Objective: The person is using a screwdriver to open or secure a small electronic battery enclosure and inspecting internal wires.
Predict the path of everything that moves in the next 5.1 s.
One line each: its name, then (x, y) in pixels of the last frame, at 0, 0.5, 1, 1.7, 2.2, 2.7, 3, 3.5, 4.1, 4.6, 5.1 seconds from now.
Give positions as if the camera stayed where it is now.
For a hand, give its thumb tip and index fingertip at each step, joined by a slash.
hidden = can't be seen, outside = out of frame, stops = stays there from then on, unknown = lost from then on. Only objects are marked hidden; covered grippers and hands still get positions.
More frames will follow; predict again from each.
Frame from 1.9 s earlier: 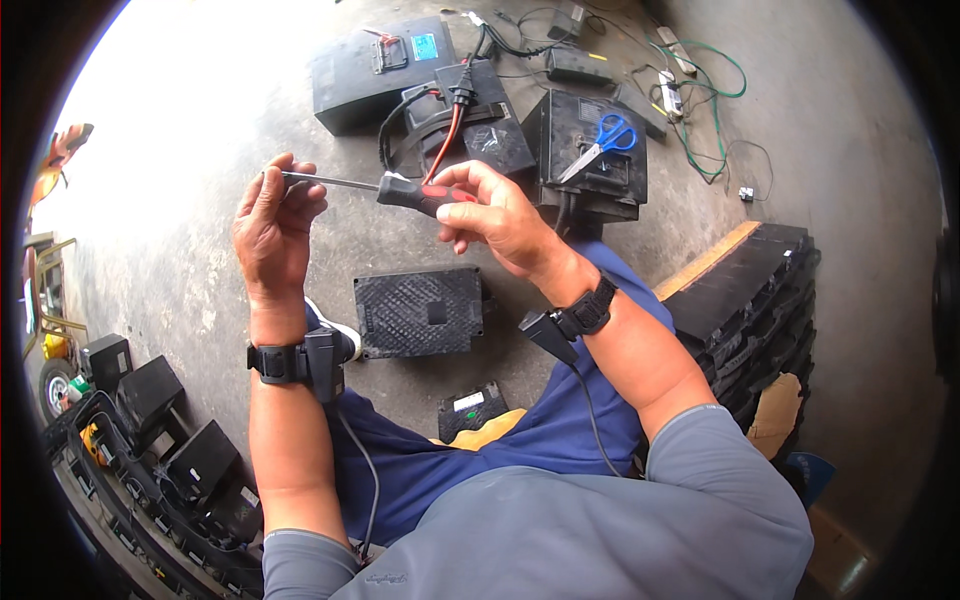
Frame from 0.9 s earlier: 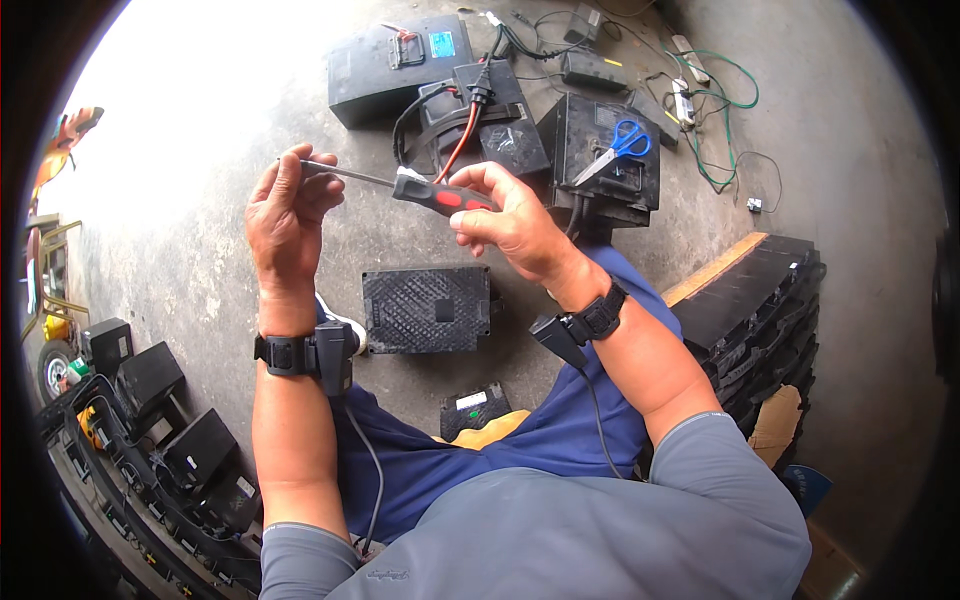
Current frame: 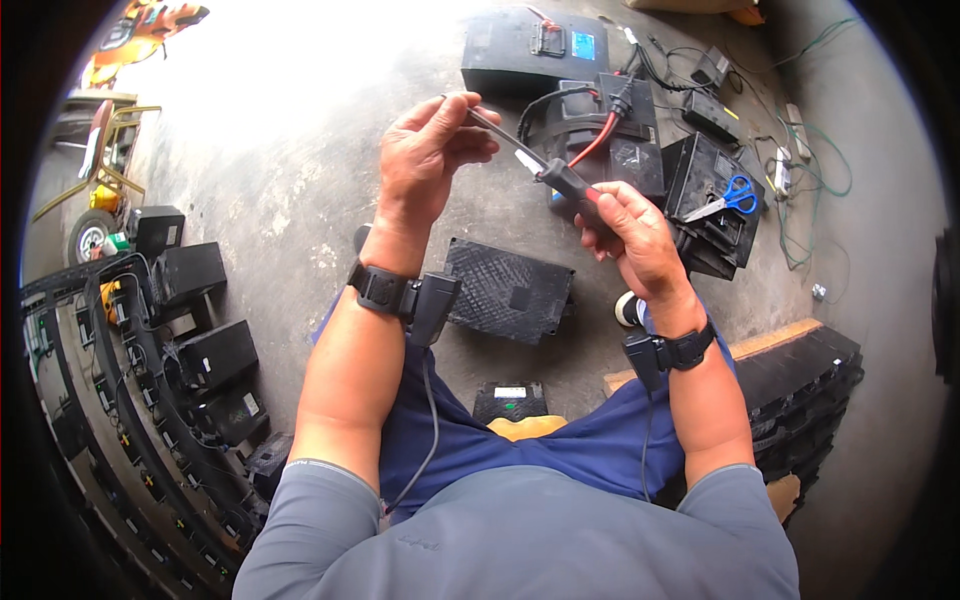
black and red screwdriver: (552, 172) (549, 174) (551, 171) (553, 172) (555, 172) (556, 169) (550, 167) (551, 165) (554, 167) (550, 169) (544, 193)
right hand: (601, 197)/(586, 196) (598, 201)/(582, 199) (604, 195)/(581, 198) (594, 207)/(586, 194) (603, 199)/(589, 190) (606, 202)/(591, 190) (601, 207)/(593, 185) (599, 199)/(589, 180) (616, 189)/(595, 183) (609, 192)/(595, 184) (577, 215)/(558, 213)

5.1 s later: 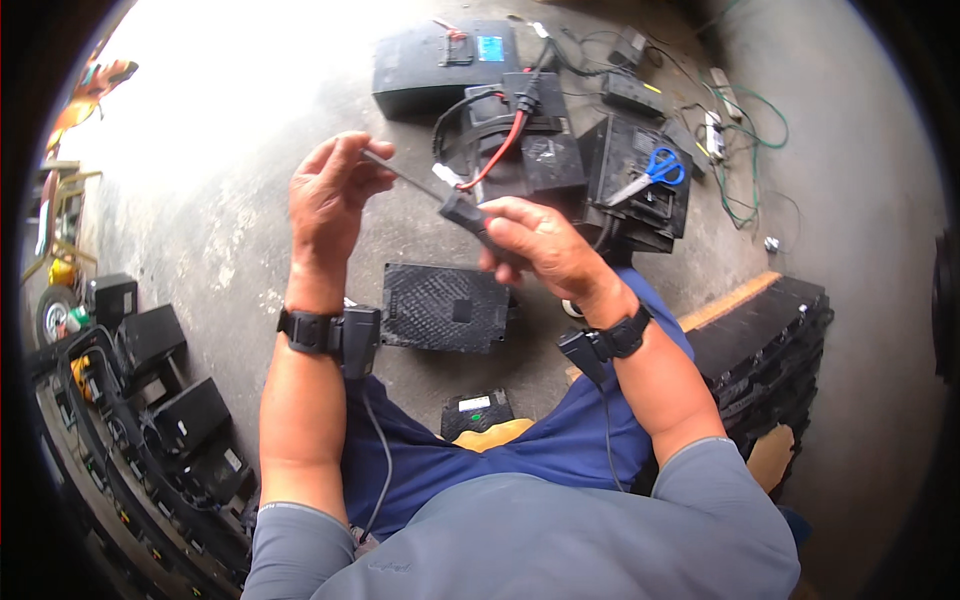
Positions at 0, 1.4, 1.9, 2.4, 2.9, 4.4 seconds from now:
black and red screwdriver: (454, 207) (520, 199) (556, 191) (662, 167) (652, 168) hidden
left hand: (342, 143)/(366, 137) (496, 257)/(504, 273) (518, 255)/(519, 258) (483, 294)/(487, 294) (464, 306)/(467, 302) unknown
right hand: (490, 223)/(474, 223) (516, 264)/(506, 227) (548, 240)/(540, 211) (654, 195)/(666, 183) (638, 186)/(641, 181) (604, 203)/(614, 188)

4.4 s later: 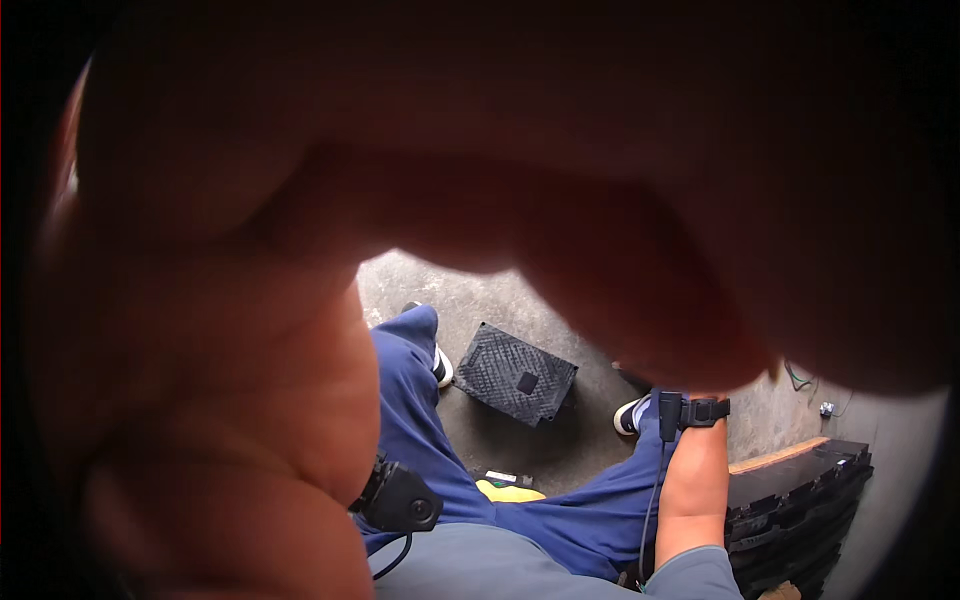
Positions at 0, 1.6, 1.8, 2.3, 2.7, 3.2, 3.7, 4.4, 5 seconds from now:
black and red screwdriver: hidden (551, 340) (543, 336) (511, 337) (457, 327) (453, 316) (442, 327) (480, 326) hidden
left hand: (602, 179)/outside (489, 256)/(488, 226) (529, 363)/(538, 330) (523, 345)/(522, 328) (458, 321)/(450, 314) (458, 320)/(446, 304) (451, 331)/(440, 320) (484, 327)/(474, 321) (473, 332)/(484, 330)
right hand: (656, 301)/(667, 293) (573, 355)/(569, 336) (551, 344)/(548, 322) (538, 329)/(546, 305) (596, 307)/(602, 291) (612, 312)/(618, 302) (598, 313)/(604, 299) (588, 315)/(595, 300) (564, 314)/(569, 300)

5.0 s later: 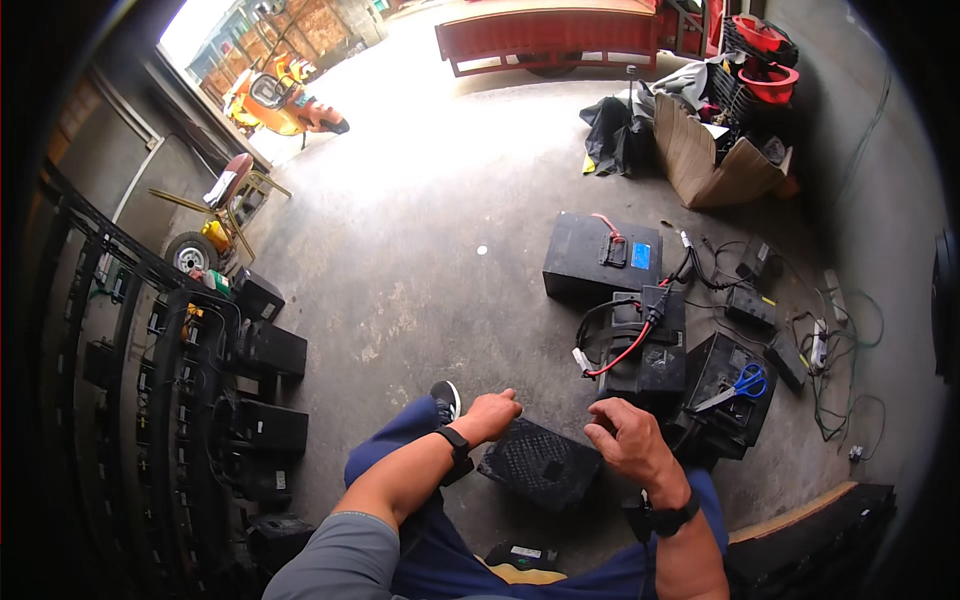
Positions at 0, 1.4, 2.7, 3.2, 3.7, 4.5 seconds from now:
left hand: (501, 419)/(512, 415) (506, 416)/(507, 410) (505, 415)/(505, 413) (506, 417)/(504, 416) (508, 416)/(506, 414) (484, 423)/(497, 400)
right hand: (591, 427)/(597, 411) (587, 431)/(592, 415) (591, 437)/(597, 423) (580, 440)/(586, 423) (576, 440)/(580, 423) (575, 428)/(582, 411)

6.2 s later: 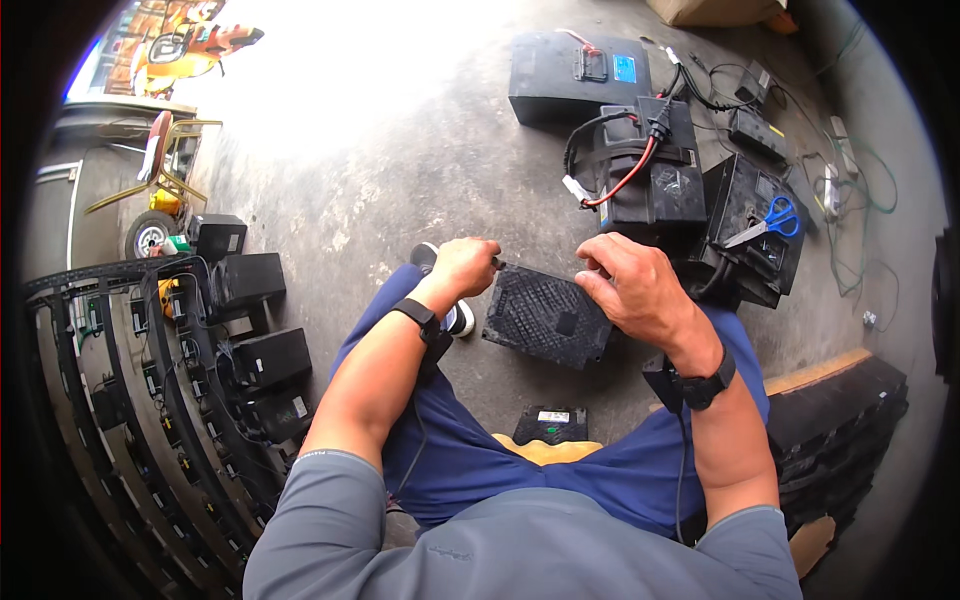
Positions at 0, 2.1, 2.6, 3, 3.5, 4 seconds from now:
left hand: (491, 268)/(492, 257) (497, 267)/(499, 239) stops

